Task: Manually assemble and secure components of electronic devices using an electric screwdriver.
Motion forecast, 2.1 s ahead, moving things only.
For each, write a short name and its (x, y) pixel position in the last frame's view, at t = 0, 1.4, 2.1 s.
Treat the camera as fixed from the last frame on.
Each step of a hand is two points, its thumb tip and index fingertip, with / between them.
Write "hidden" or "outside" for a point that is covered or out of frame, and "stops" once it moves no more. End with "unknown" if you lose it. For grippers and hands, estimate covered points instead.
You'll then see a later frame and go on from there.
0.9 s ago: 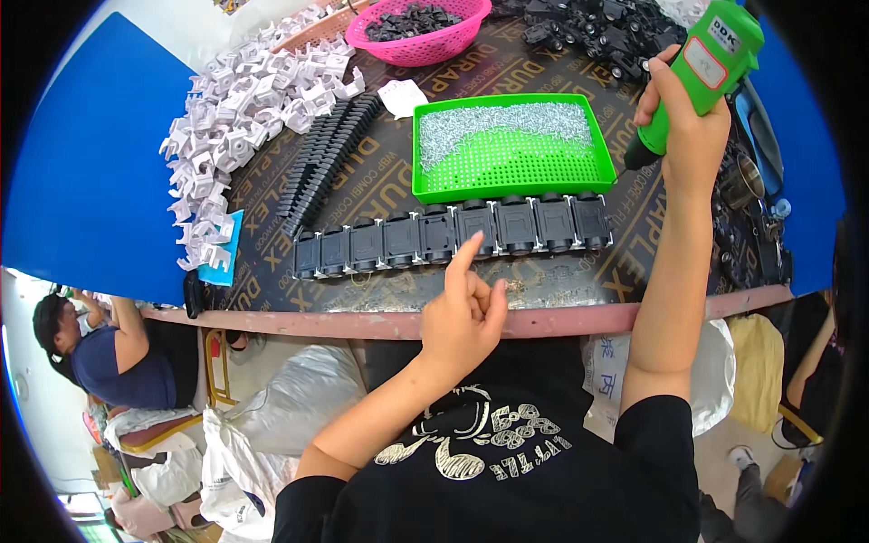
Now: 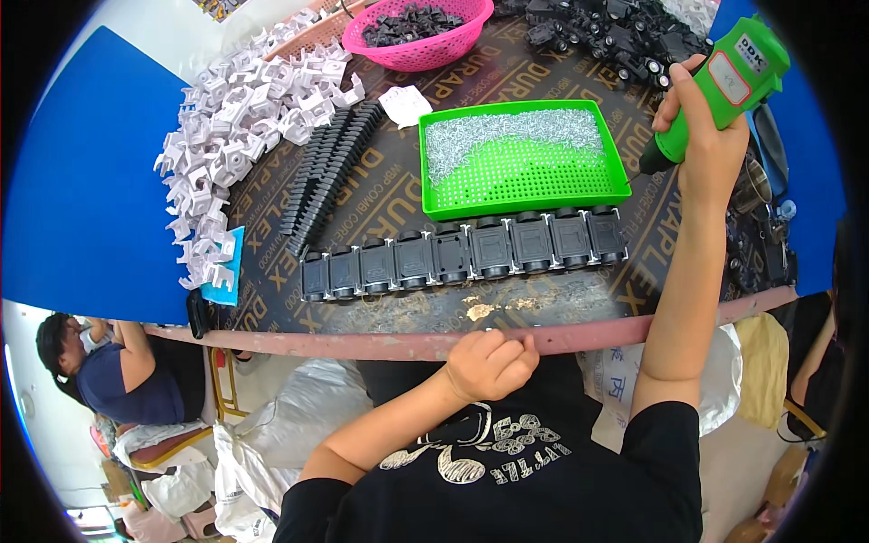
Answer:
green electric screwdriver: (714, 95) (738, 130) (611, 71)
left hand: (525, 334)/(517, 362) (551, 351)/(541, 370) (316, 296)/(299, 273)
right hand: (676, 69)/(678, 64) (724, 100)/(719, 74) (561, 64)/(567, 43)

